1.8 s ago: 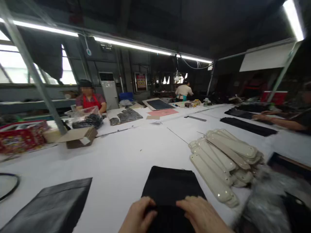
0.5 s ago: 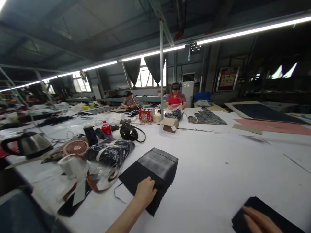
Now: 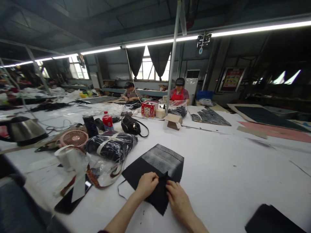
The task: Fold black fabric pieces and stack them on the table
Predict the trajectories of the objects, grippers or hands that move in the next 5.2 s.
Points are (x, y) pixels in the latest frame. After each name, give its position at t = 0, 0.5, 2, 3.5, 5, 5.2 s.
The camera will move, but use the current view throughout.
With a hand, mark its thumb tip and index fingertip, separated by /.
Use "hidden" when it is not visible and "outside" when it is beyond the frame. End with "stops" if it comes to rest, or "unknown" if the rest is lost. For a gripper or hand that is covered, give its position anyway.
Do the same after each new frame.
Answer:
black fabric piece: (155, 173) (109, 161) outside outside outside outside
left hand: (156, 178)/(157, 180) (107, 155)/(110, 155) (205, 224)/(212, 214) (200, 219)/(209, 212) outside outside
right hand: (171, 192)/(164, 188) (170, 191)/(165, 188) outside/(209, 218) outside/(207, 215) outside outside

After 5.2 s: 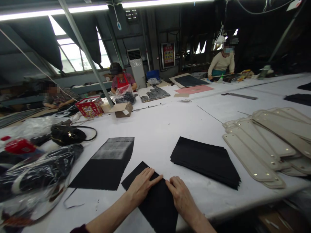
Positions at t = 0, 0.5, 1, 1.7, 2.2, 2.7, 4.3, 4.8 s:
black fabric piece: (155, 199) (157, 200) (156, 200) (132, 185) (184, 192) (187, 173) (202, 157) (202, 157)
black fabric piece: (105, 163) (105, 163) (105, 163) (105, 163) (105, 163) (105, 163) (101, 163) (109, 172)
left hand: (150, 182)/(163, 176) (153, 187)/(169, 180) (159, 193)/(176, 186) (130, 171)/(141, 166) unknown
right hand: (171, 188)/(165, 184) (178, 192)/(171, 189) (182, 198)/(176, 193) (188, 201)/(179, 197) (163, 188)/(162, 184) (206, 172)/(198, 168) (123, 172)/(120, 169) (122, 169)/(116, 167)

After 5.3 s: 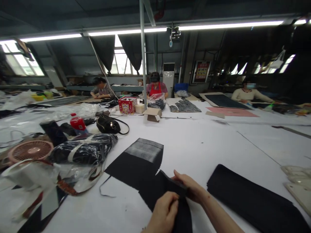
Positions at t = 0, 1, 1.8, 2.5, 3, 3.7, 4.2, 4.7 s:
black fabric piece: (163, 197) (179, 192) (176, 186) (179, 200) (186, 212) (195, 218) (214, 232) outside
left hand: (175, 201)/(178, 201) (171, 186)/(175, 174) (171, 182)/(173, 172) (169, 182)/(175, 176) (176, 187)/(177, 179) (171, 172)/(171, 167) (181, 200)/(188, 192) (181, 207)/(194, 200)

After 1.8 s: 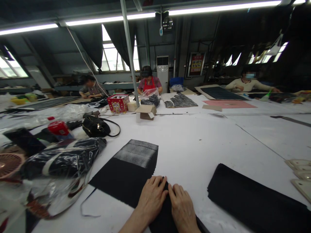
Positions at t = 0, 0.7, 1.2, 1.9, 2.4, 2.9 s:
black fabric piece: (167, 215) (169, 225) (172, 231) (173, 231) outside outside
left hand: (166, 190)/(168, 177) (164, 192)/(171, 183) (172, 197)/(173, 187) (166, 179)/(166, 172) (179, 212)/(186, 202) (178, 222)/(193, 211)
right hand: (175, 195)/(168, 186) (177, 198)/(170, 188) (185, 209)/(177, 197) (189, 214)/(181, 204) (199, 228)/(190, 218) outside/(198, 230)

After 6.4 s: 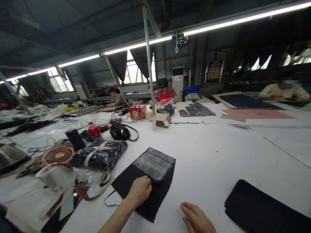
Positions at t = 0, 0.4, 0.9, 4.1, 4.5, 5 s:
black fabric piece: (146, 178) (142, 188) hidden (199, 227) outside outside
left hand: (149, 183)/(150, 189) (142, 179)/(143, 181) unknown
right hand: (186, 218)/(180, 206) (160, 201)/(154, 196) (164, 197)/(161, 199) (211, 230)/(207, 223) outside/(206, 223) outside

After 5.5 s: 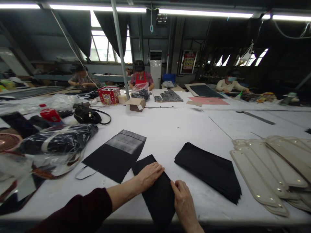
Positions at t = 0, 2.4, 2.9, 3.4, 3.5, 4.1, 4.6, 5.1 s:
black fabric piece: (156, 191) (205, 169) (196, 157) stops
black fabric piece: (117, 155) (117, 155) (117, 155) (119, 154) (119, 154) (71, 158) (160, 182) (153, 183)
left hand: (160, 176)/(167, 171) (198, 147)/(199, 148) (152, 150)/(151, 148) (121, 159)/(124, 161) (120, 157)/(123, 158) (64, 145)/(66, 143) (155, 176)/(160, 171) (150, 169)/(153, 166)
right hand: (176, 190)/(170, 182) (220, 156)/(213, 154) unknown

